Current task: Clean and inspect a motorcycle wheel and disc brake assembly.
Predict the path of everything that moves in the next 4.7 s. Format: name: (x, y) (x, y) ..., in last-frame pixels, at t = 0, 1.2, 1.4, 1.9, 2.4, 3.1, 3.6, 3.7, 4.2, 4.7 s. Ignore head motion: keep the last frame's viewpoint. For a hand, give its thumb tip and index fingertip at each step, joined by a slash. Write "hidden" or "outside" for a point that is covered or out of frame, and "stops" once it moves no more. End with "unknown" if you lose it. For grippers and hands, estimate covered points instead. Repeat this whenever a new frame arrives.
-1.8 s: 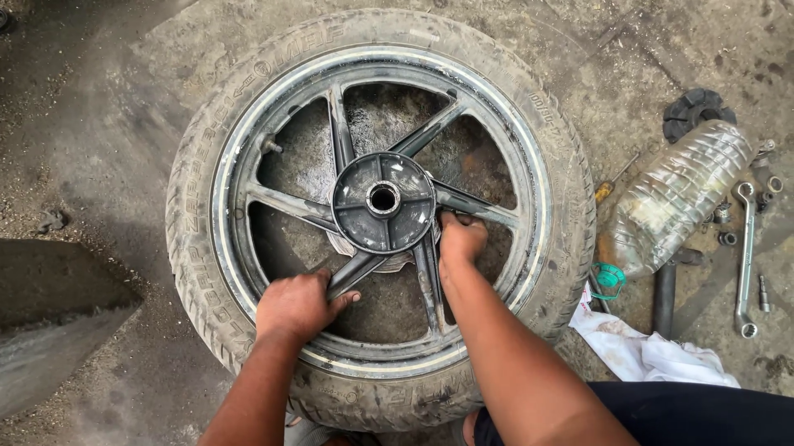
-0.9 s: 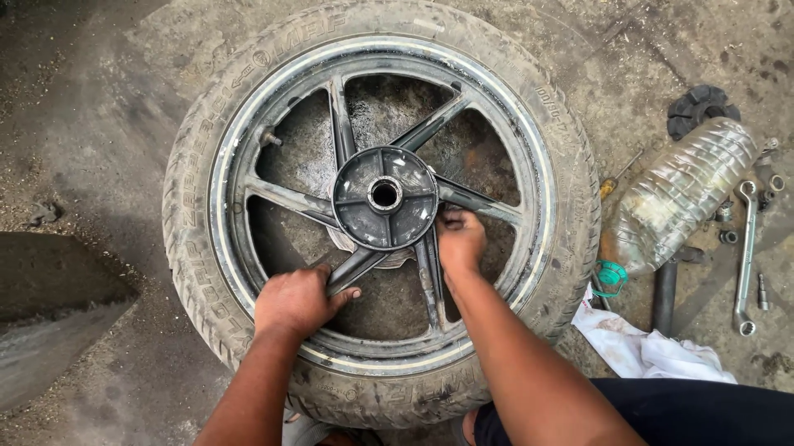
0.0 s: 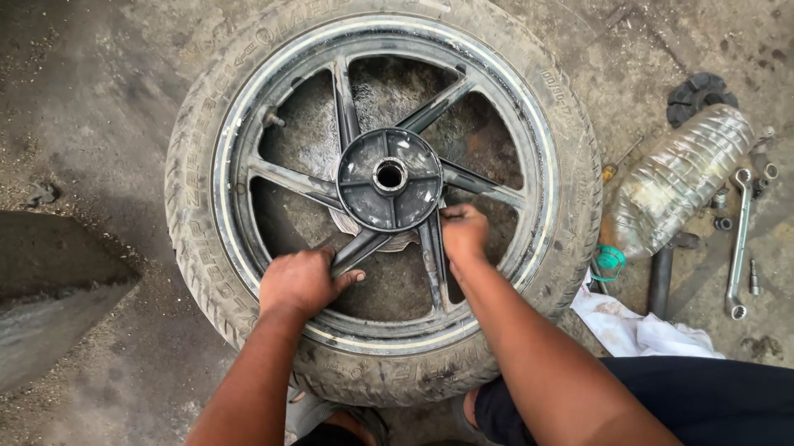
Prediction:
right hand: (439, 213)/(446, 212) (445, 210)/(455, 210) (443, 209)/(451, 209) (445, 211)/(457, 212) (439, 214)/(448, 210) (439, 206)/(440, 205) (443, 195)/(446, 193) (440, 204)/(450, 208) (444, 198)/(455, 202) (444, 193)/(451, 190)

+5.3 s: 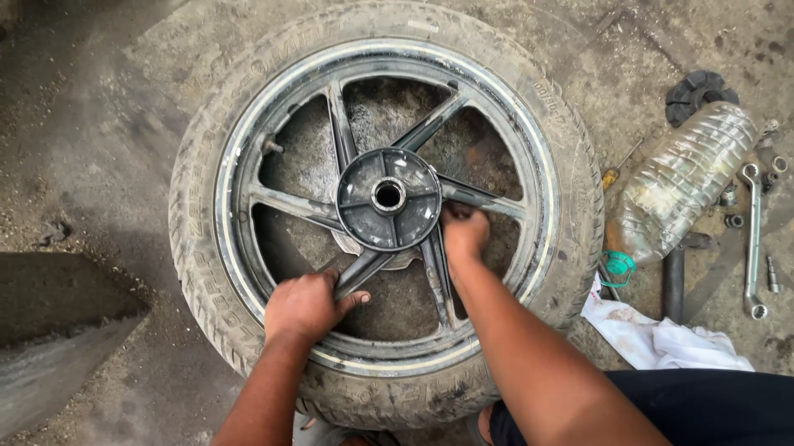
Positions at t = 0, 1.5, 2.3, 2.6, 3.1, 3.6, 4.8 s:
left hand: (368, 299)/(333, 291) (369, 287)/(332, 287) (366, 282)/(327, 280) stops
right hand: (443, 208)/(451, 207) (444, 204)/(446, 199) (444, 200)/(447, 195) (444, 197)/(445, 194) (438, 192)/(441, 193) (445, 196)/(447, 190) (430, 195)/(440, 184)

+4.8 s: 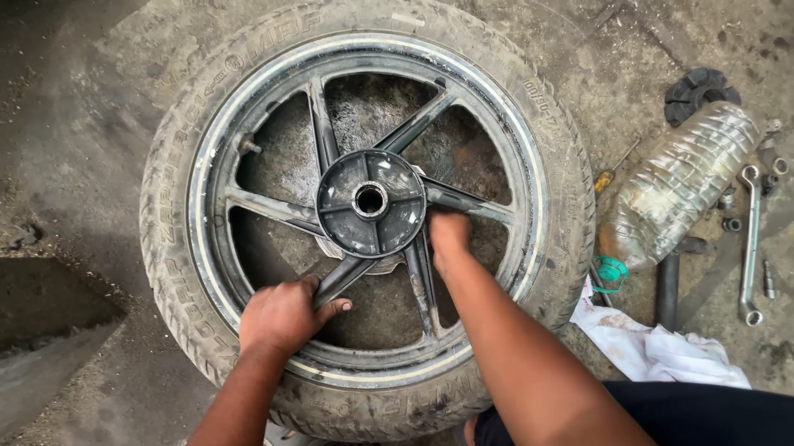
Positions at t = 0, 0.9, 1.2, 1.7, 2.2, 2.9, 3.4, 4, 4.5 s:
small reddish-brown piece of sandpaper: hidden hidden (501, 213) (460, 308) (447, 281) hidden hidden hidden hidden
left hand: (352, 306)/(312, 300) (345, 318)/(305, 296) (416, 310)/(390, 279) (431, 327)/(440, 298) (489, 358)/(441, 323) (382, 326)/(380, 314) (386, 319)/(383, 311) (380, 315)/(382, 286) (351, 343)/(348, 296)
right hand: (425, 206)/(435, 194) (443, 250)/(442, 250) (496, 234)/(476, 208) (486, 318)/(460, 293) (460, 278)/(451, 266) (510, 317)/(504, 292) (504, 320)/(500, 293) (494, 313)/(492, 288) (492, 315)/(490, 290)

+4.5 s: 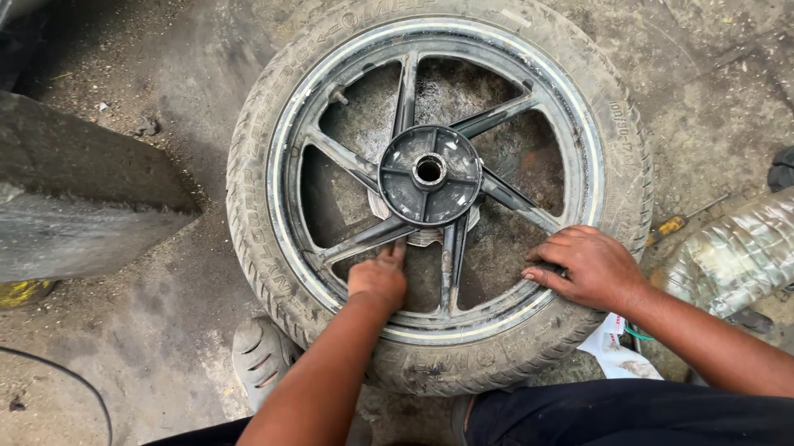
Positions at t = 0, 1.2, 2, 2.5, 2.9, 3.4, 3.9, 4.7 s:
left hand: (389, 268)/(399, 230) (407, 275)/(435, 236) (389, 278)/(395, 244) (434, 277)/(435, 238) (439, 264)/(437, 229) (444, 258)/(436, 224) (448, 260)/(441, 225) (451, 266)/(457, 223)
right hand: (526, 278)/(531, 259) (525, 273)/(532, 255) (530, 268)/(539, 251) (513, 287)/(489, 228) (498, 256)/(491, 194) (547, 287)/(522, 211) (462, 270)/(481, 207) (469, 267)/(501, 204)

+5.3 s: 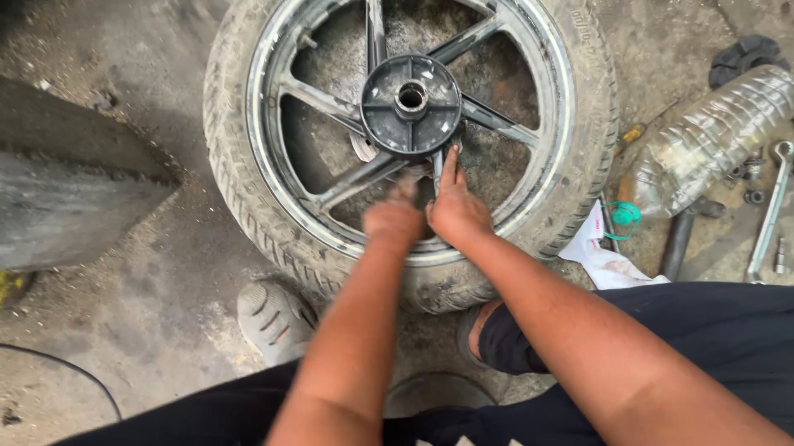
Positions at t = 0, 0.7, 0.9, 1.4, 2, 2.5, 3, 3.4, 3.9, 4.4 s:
left hand: (417, 205)/(399, 177) (424, 207)/(406, 176) (420, 205)/(404, 167) (425, 207)/(411, 166) (415, 203)/(392, 175) (400, 207)/(378, 172) (416, 217)/(398, 193) (423, 213)/(414, 172) (424, 211)/(429, 169) (429, 200)/(427, 155)

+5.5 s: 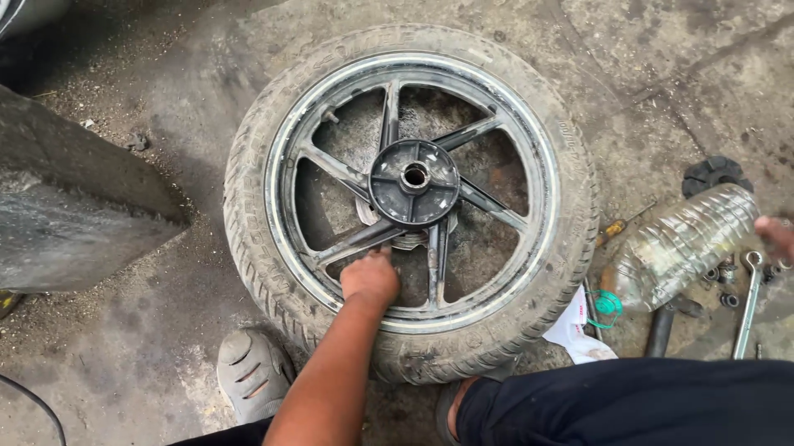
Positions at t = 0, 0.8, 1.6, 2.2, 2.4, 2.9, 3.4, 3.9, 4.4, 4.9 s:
clear plastic bottle with green cap: (680, 245) (692, 147) (493, 76) (494, 72) (498, 61) (555, 65) (546, 86) (564, 88) (574, 108) (456, 163)
left hand: (393, 269)/(386, 247) (398, 278)/(392, 239) (390, 274)/(394, 236) (386, 291)/(372, 235) (385, 282)/(386, 235) (397, 290)/(404, 253) (426, 271)/(436, 226) (396, 276)/(400, 260) (382, 282)/(356, 249) (389, 261)/(385, 256)

